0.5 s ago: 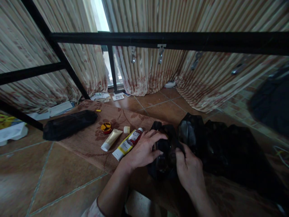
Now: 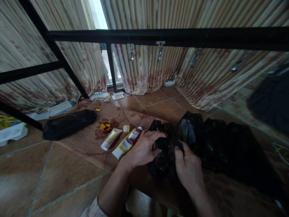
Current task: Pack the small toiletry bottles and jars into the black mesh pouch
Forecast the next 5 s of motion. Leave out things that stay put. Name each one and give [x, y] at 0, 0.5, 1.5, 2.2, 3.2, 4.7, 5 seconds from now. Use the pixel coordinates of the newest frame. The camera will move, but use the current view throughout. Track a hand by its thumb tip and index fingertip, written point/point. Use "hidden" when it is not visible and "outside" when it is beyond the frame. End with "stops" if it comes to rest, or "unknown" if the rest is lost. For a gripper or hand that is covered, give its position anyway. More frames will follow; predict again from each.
black mesh pouch: [163, 152] [164, 151] [163, 150] [162, 150] [161, 150] [160, 147] [159, 149]
clear bottle with black cap: [163, 155] [163, 154] [162, 152] [159, 147] hidden hidden hidden
left hand: [160, 151]/[168, 138] [160, 151]/[167, 138] [162, 147]/[163, 134] [157, 133]/[155, 124] [152, 131]/[153, 129] [157, 134]/[163, 136] [156, 138]/[160, 139]
right hand: [178, 146]/[174, 141] [179, 147]/[174, 141] [179, 146]/[175, 141] [177, 144]/[174, 141] [174, 142]/[171, 140] [171, 139]/[164, 136] [171, 142]/[163, 139]

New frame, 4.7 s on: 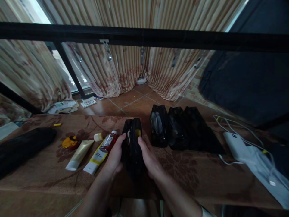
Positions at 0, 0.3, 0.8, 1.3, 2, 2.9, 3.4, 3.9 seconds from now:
black mesh pouch: [133, 146] [131, 150] [135, 152] [138, 163] [138, 161] [141, 161] [139, 164] [139, 168]
clear bottle with black cap: hidden hidden [131, 147] [135, 163] [135, 165] [138, 164] [139, 164] [137, 169]
left hand: [128, 135]/[134, 136] [127, 140]/[131, 139] [128, 121]/[132, 120] [120, 136]/[126, 139] [123, 142]/[123, 147] [124, 142]/[127, 135] unknown
right hand: [140, 136]/[136, 135] [139, 140]/[135, 138] [137, 163]/[143, 140] [149, 147]/[149, 138] [155, 139]/[156, 135] [161, 157]/[162, 146] [164, 156]/[161, 142] [159, 153]/[158, 153]

